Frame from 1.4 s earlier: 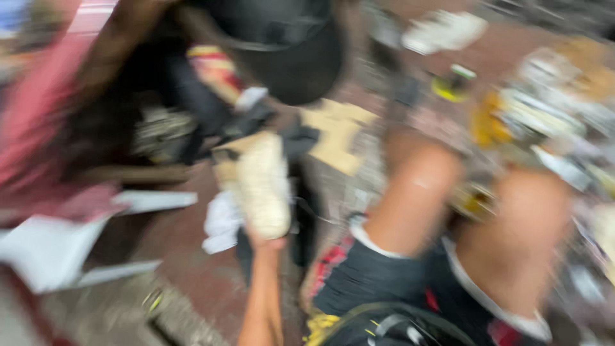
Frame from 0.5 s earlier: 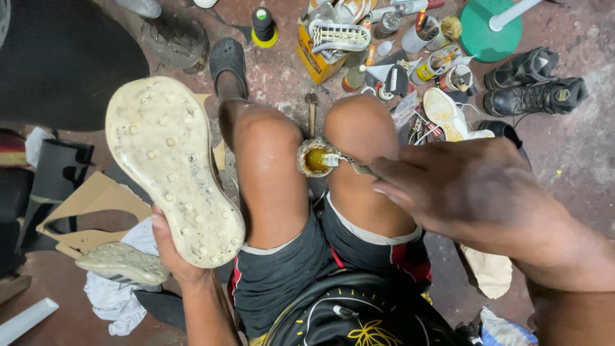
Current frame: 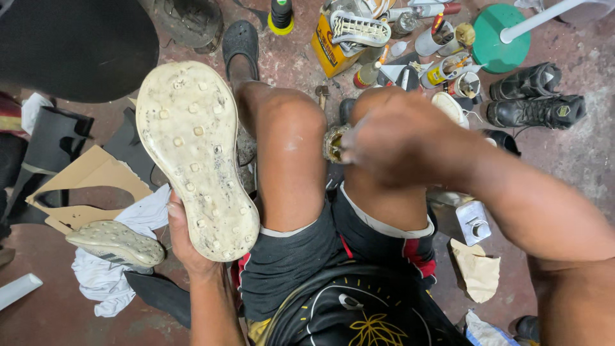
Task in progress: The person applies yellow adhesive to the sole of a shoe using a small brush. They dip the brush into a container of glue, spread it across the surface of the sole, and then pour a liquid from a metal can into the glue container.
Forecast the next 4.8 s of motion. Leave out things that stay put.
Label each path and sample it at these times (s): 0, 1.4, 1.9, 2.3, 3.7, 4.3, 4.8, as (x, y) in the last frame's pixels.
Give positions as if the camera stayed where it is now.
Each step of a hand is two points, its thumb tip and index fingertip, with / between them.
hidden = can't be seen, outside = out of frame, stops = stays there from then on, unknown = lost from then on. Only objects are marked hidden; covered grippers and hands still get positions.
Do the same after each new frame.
grey knit sneaker with cream sole: (197, 161) (258, 145) (225, 137) (191, 124) (164, 110) (174, 111) (173, 111)
glue-crusted toothbrush: (346, 146) (314, 157) (311, 215) (301, 155) (267, 169) (246, 145) (247, 146)
left hand: (166, 207)/(187, 165) (199, 186)/(248, 155) (174, 185)/(217, 155) (187, 183)/(199, 150) (171, 161)/(181, 138) (185, 165)/(191, 143) (182, 163)/(186, 142)
right hand: (357, 154)/(357, 145) (356, 174)/(332, 149) (351, 211)/(325, 194) (337, 181)/(319, 149) (294, 194)/(273, 166) (278, 172)/(259, 140) (279, 173)/(257, 145)

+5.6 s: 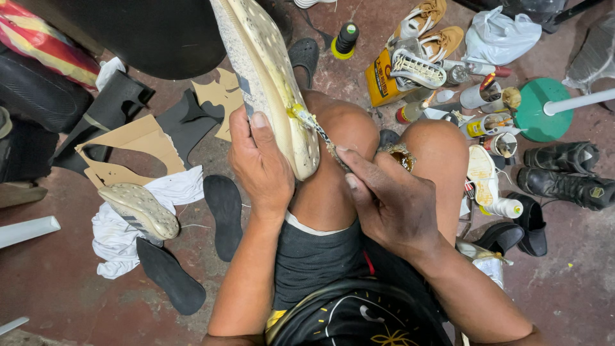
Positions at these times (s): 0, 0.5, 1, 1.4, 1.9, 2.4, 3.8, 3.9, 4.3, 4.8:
grey knit sneaker with cream sole: (267, 82) (256, 79) (253, 78) (247, 77) (243, 76) (242, 79) (244, 83) (246, 85) (256, 94) (261, 95)
glue-crusted toothbrush: (332, 149) (327, 163) (325, 142) (318, 153) (331, 171) (314, 149) (303, 154) (303, 157) (309, 163) (322, 160)
left hand: (256, 116)/(264, 105) (242, 105)/(252, 98) (248, 109)/(249, 97) (237, 100)/(243, 92) (226, 93)/(241, 95) (232, 98)/(236, 89) (220, 93)/(241, 100) (217, 91)/(238, 89) (223, 97)/(245, 83) (231, 109)/(249, 89)
right hand: (349, 179)/(343, 149) (348, 195)/(339, 169) (346, 171)/(337, 138) (337, 181)/(327, 151) (348, 191)/(339, 165) (333, 177)/(322, 146) (326, 179)/(310, 151) (327, 183)/(309, 158) (337, 185)/(320, 163) (347, 179)/(334, 158)

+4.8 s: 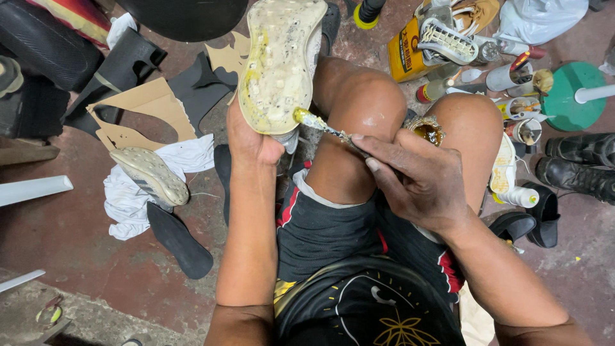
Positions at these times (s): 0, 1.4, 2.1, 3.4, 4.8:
grey knit sneaker with cream sole: (282, 65) (282, 75) (289, 85) (284, 81) (261, 69)
glue-crusted toothbrush: (346, 138) (340, 153) (335, 115) (325, 155) (417, 32)
left hand: (250, 79)/(270, 58) (246, 111)/(268, 89) (246, 121)/(270, 95) (246, 114)/(270, 87) (269, 125)/(288, 92)
right hand: (371, 161)/(360, 137) (361, 174)/(348, 150) (365, 149)/(348, 120) (358, 182)/(336, 153) (412, 71)/(378, 85)

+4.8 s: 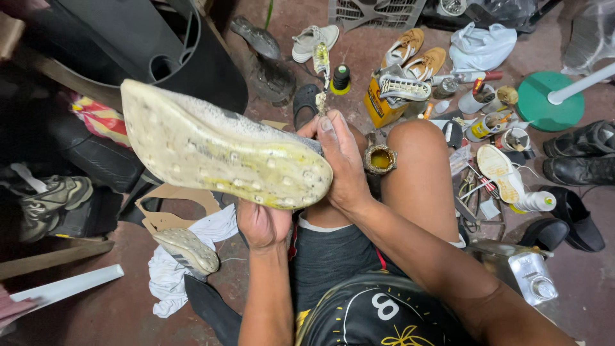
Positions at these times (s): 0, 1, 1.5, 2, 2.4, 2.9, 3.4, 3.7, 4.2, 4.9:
grey knit sneaker with cream sole: (226, 147) (295, 207) (248, 198) (284, 211) (296, 213) (302, 202) (302, 189) (290, 183) (286, 184) (286, 175)
glue-crusted toothbrush: (322, 96) (329, 79) (407, 169) (409, 163) (479, 203) (363, 163) (342, 139) (336, 162) (335, 146) (326, 179)
left hand: (246, 184)/(257, 156) (264, 238)/(289, 188) (227, 209)/(249, 177) (261, 238)/(276, 202) (271, 246)/(281, 199) (274, 229)/(293, 191) (276, 205)/(302, 174) (262, 199)/(302, 168) (258, 197)/(301, 169) (260, 183)/(299, 161)
right hand: (326, 122)/(311, 136) (348, 91)/(341, 88) (447, 192)/(428, 177) (419, 165)/(422, 160) (514, 203)/(480, 186) (389, 181)/(371, 157) (362, 159)/(342, 139) (358, 171)/(336, 158) (357, 162)/(337, 147) (348, 190)/(324, 177)

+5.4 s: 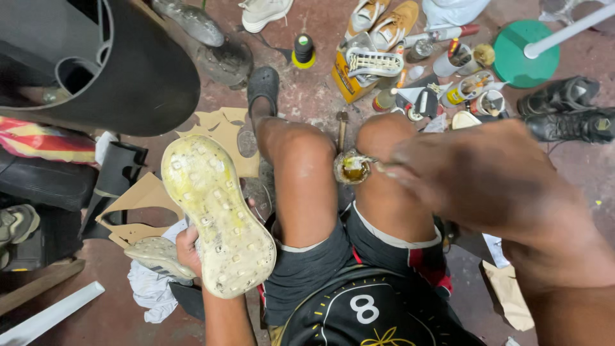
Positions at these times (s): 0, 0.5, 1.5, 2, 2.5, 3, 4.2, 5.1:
grey knit sneaker with cream sole: (216, 215) (228, 205) (239, 180) (243, 183) (239, 179) (227, 173) (215, 165) (219, 167)
glue-crusted toothbrush: (377, 165) (355, 160) (301, 167) (278, 140) (286, 159) (289, 177) (286, 174) (274, 253)
left hand: (192, 229)/(218, 183) (199, 221)/(235, 174) (225, 195)/(224, 159) (235, 196)/(227, 156) (221, 188)/(225, 155) (208, 182)/(212, 150) (207, 189)/(200, 152) (184, 176)/(209, 140)
right hand: (402, 177)/(423, 173) (358, 167)/(372, 156) (320, 184)/(301, 158) (299, 155)/(281, 130) (304, 167)/(287, 149) (310, 187)/(287, 167) (313, 187)/(290, 170) (299, 255)/(272, 249)

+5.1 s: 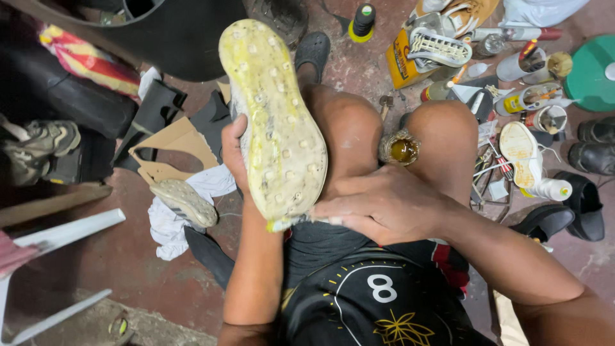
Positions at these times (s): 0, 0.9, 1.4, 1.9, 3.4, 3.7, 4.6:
grey knit sneaker with cream sole: (274, 120) (258, 150) (267, 149) (271, 144) (266, 127) (266, 127) (259, 127)
glue-crusted toothbrush: (315, 215) (440, 155) (448, 155) (375, 130) (334, 136) (334, 155) (310, 205)
left hand: (240, 121)/(271, 91) (223, 156)/(262, 117) (238, 147)/(285, 119) (238, 152)/(292, 120) (234, 132)/(281, 96) (233, 131)/(276, 94) (228, 126)/(263, 87)
right hand: (339, 224)/(314, 211) (460, 169)/(478, 168) (458, 152)/(458, 142) (404, 150)/(389, 119) (364, 157)/(339, 135) (359, 170)/(336, 154) (343, 219)/(316, 203)

